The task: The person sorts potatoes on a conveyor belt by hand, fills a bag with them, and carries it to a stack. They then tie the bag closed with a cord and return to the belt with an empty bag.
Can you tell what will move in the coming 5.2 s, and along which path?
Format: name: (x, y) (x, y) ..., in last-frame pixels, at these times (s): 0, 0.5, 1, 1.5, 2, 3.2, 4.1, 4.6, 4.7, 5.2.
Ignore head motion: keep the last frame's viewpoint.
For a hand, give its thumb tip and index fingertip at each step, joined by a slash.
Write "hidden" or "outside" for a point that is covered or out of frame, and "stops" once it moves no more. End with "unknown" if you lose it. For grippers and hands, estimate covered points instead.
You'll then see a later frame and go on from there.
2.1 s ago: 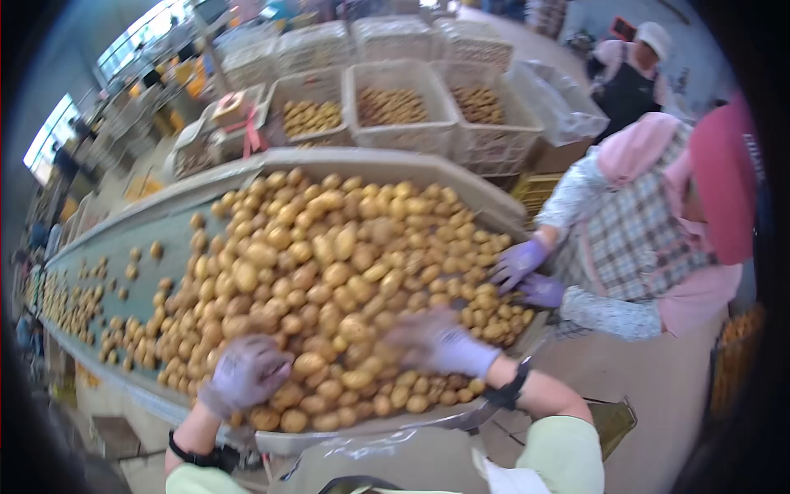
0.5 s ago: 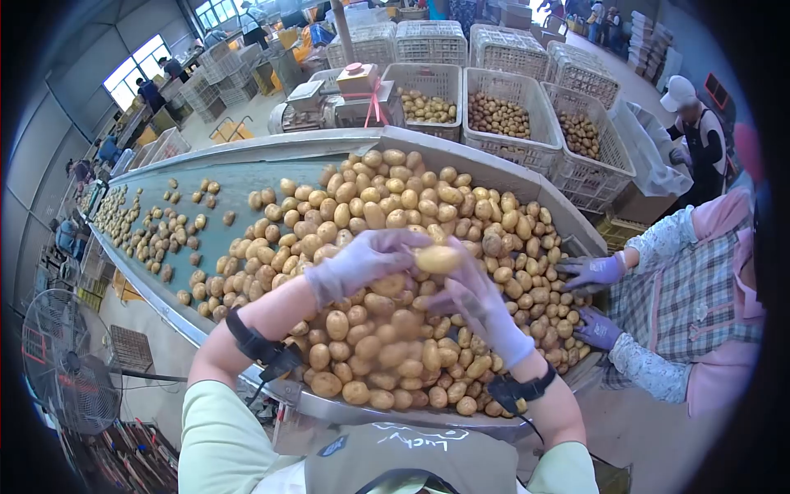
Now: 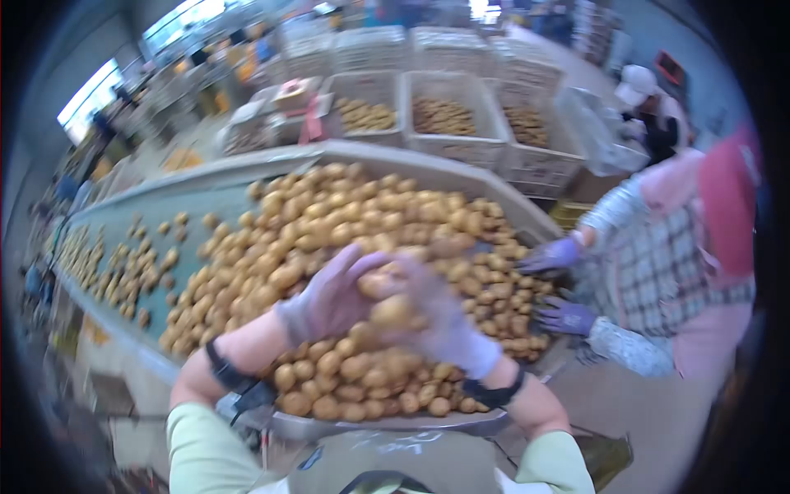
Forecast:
oval yellow potato: (393, 311) (598, 82) hidden hidden hidden hidden hidden hidden hidden hidden
yellow potato: hidden hidden hidden hidden hidden (402, 303) (567, 85) hidden hidden hidden
left hand: (358, 253)/(387, 257) (272, 285)/(296, 273) (321, 338)/(335, 312) (308, 344)/(309, 325) (306, 348)/(312, 322) (305, 347)/(311, 324) (303, 349)/(310, 321) (300, 354)/(309, 323) (299, 354)/(309, 321) (291, 357)/(298, 331)
right hand: (387, 328)/(393, 279) (583, 115)/(596, 97) (425, 343)/(415, 321) (461, 289)/(462, 280) (448, 316)/(447, 302) (396, 318)/(393, 288) (562, 117)/(569, 73) (440, 331)/(435, 296) (451, 342)/(445, 312) (443, 307)/(440, 282)

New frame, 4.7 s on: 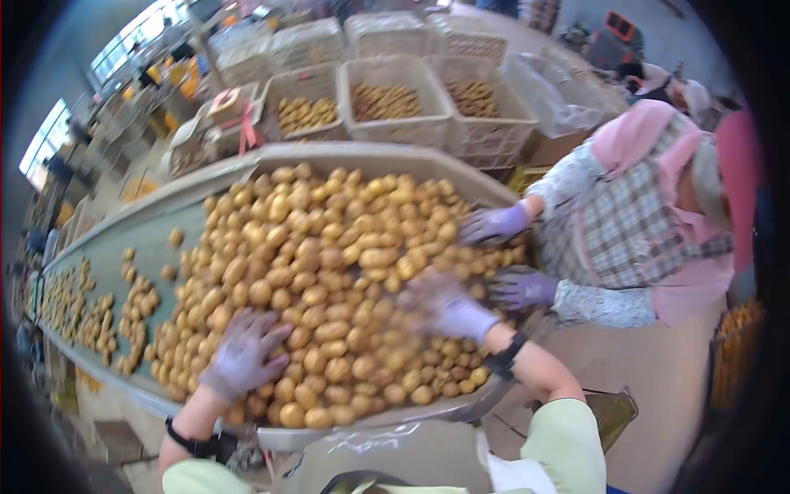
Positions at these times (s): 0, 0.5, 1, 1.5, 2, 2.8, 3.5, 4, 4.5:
left hand: (285, 360)/(287, 330) (279, 363)/(280, 339) (284, 359)/(284, 337) (285, 360)/(283, 337) (280, 363)/(278, 344) (279, 366)/(276, 351) unknown
right hand: (416, 323)/(407, 297) (403, 294)/(398, 271) (422, 235)/(427, 219) (533, 111)/(553, 91) (415, 325)/(408, 310) (441, 271)/(452, 254) (389, 273)/(366, 257) (415, 336)/(407, 319) (496, 379)/(496, 366)

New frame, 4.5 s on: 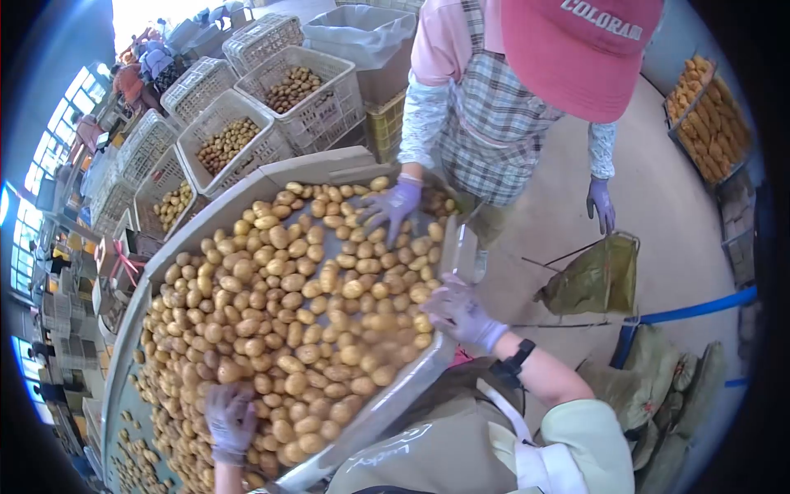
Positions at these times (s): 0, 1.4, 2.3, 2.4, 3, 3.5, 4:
green woven sack of potatoes with red drawstring: hidden (441, 219) (557, 372) (559, 370) (539, 330) (533, 329) (527, 331)
metal wire sack stand: hidden (425, 195) (531, 338) (528, 348) (530, 310) (536, 318) (537, 323)
left hand: (253, 409)/(248, 396) (458, 263)/(451, 262) (573, 396)/(565, 393) (578, 396)/(572, 397) (546, 363)/(537, 363) (527, 346)/(516, 360) (510, 360)/(507, 365)
right hand: (436, 313)/(428, 302) (474, 254)/(472, 254) (581, 390)/(580, 388) (580, 387)/(580, 388) (567, 349)/(563, 346) (580, 334)/(578, 327) (569, 277)/(564, 281)

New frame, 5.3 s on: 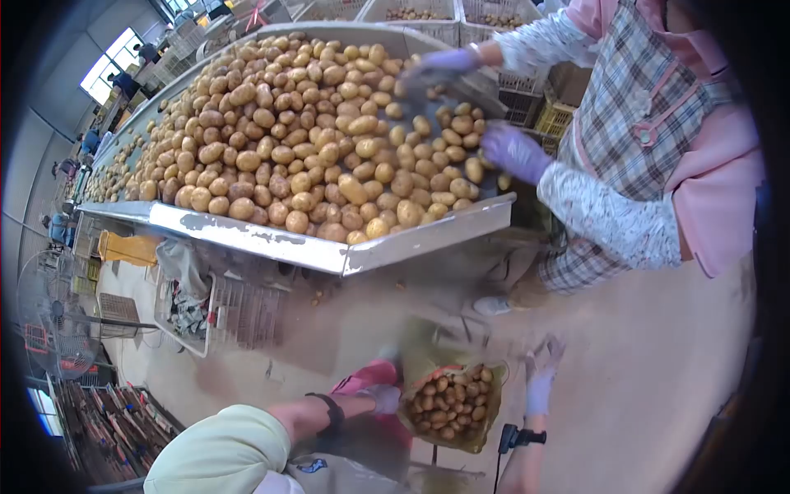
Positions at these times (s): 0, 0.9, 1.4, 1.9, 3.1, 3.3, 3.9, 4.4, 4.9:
green woven sack of potatoes with red drawstring: (451, 395) (437, 373) (360, 376) (280, 460) outside outside outside outside outside
metal wire sack stand: (464, 377) (502, 490) stops
left hand: (400, 405)/(392, 402) (400, 347)/(413, 345) (322, 347)/(332, 331) (298, 445)/(305, 443) (455, 493)/(455, 493) outside/(486, 493) outside outside outside
right hand: (532, 357)/(556, 343) (486, 414)/(475, 413) (368, 435)/(365, 431) (245, 459)/(243, 458) outside outside outside outside outside

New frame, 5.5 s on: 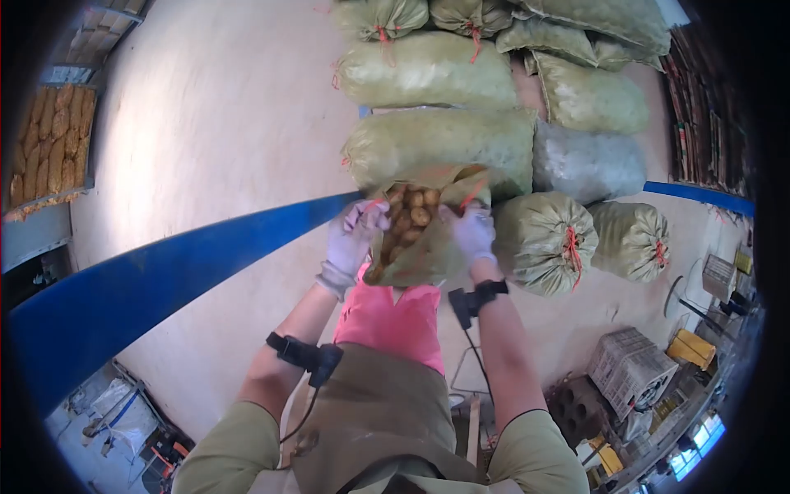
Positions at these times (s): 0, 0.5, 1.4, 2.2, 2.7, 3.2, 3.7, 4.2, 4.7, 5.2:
green woven sack of potatoes with red drawstring: (426, 225) (427, 205) (408, 200) (420, 220) (417, 224) (428, 223) (431, 225) (425, 225) stops
left hand: (374, 208)/(382, 206) (484, 220)/(496, 212) (460, 214)/(463, 203) (423, 187)/(442, 218) (431, 180)/(436, 192) (374, 184)/(376, 184) (400, 158)/(404, 157) (417, 179)/(427, 186) (380, 221)/(388, 223) (423, 210)/(426, 210)
right hand: (454, 207)/(474, 209) (499, 226)/(496, 217) (447, 200)/(434, 193) (438, 222)/(432, 214) (430, 207)/(431, 205) (484, 256)/(478, 249) (481, 240)/(479, 247) (425, 221)/(426, 206) (435, 216)/(428, 218) (433, 206)/(428, 198)

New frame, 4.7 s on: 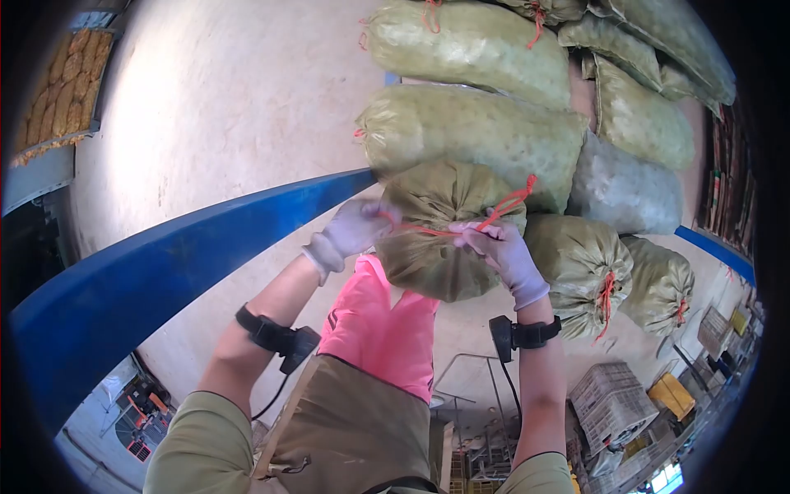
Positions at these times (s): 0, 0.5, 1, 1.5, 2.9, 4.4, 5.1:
green woven sack of potatoes with red drawstring: (447, 230) (447, 227) (446, 230) (447, 240) (553, 355) hidden hidden
left hand: (390, 224)/(400, 227) (450, 220)/(452, 219) (454, 219)/(465, 211) (451, 221)/(451, 211) (546, 363)/(540, 350) unknown
right hand: (465, 234)/(455, 233) (463, 217)/(459, 204) (467, 221)/(476, 212) (453, 256)/(461, 250) (496, 474)/(496, 468) unknown

